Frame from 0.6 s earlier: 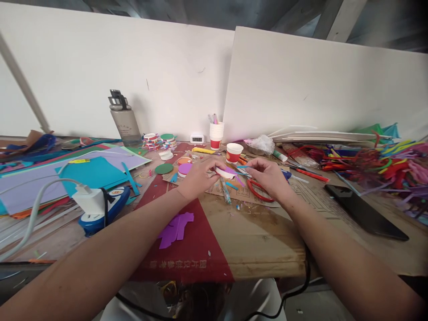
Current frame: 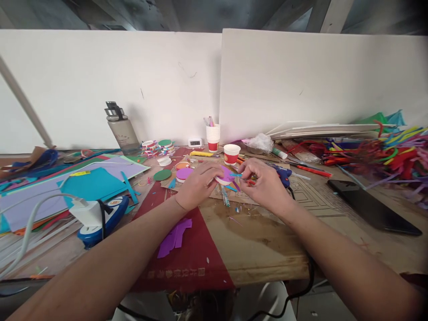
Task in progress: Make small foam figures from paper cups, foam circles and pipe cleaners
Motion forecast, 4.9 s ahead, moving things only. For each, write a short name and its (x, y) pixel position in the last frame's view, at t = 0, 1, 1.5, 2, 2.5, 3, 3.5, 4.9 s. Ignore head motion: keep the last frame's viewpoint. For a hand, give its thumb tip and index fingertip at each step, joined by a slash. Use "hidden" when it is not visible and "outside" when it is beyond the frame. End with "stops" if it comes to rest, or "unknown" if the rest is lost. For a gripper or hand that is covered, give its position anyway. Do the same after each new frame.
left hand: (216, 177)/(224, 178) (221, 180)/(227, 181) (223, 183)/(229, 177) (226, 175)/(221, 166) (230, 178)/(223, 168) (229, 174)/(225, 172) (228, 175)/(225, 173) (227, 171)/(226, 172)
right hand: (242, 181)/(249, 184) (243, 188)/(240, 190) (240, 185)/(235, 174) (232, 179)/(239, 161) (229, 179)/(234, 173) (229, 179)/(232, 179) stops

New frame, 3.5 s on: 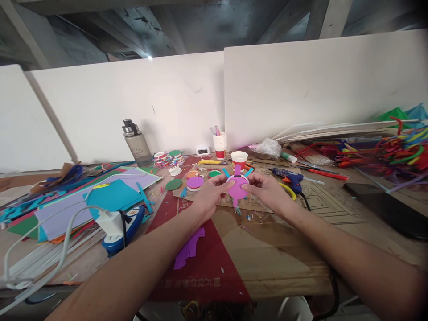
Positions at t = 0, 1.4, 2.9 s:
purple foam figure with white paper cup rim: (237, 186) (238, 188) (215, 175)
left hand: (238, 182)/(235, 181) (237, 178)/(236, 179) (220, 172)/(215, 173)
right hand: (239, 188)/(243, 187) (241, 186)/(242, 188) (246, 179)/(251, 189)

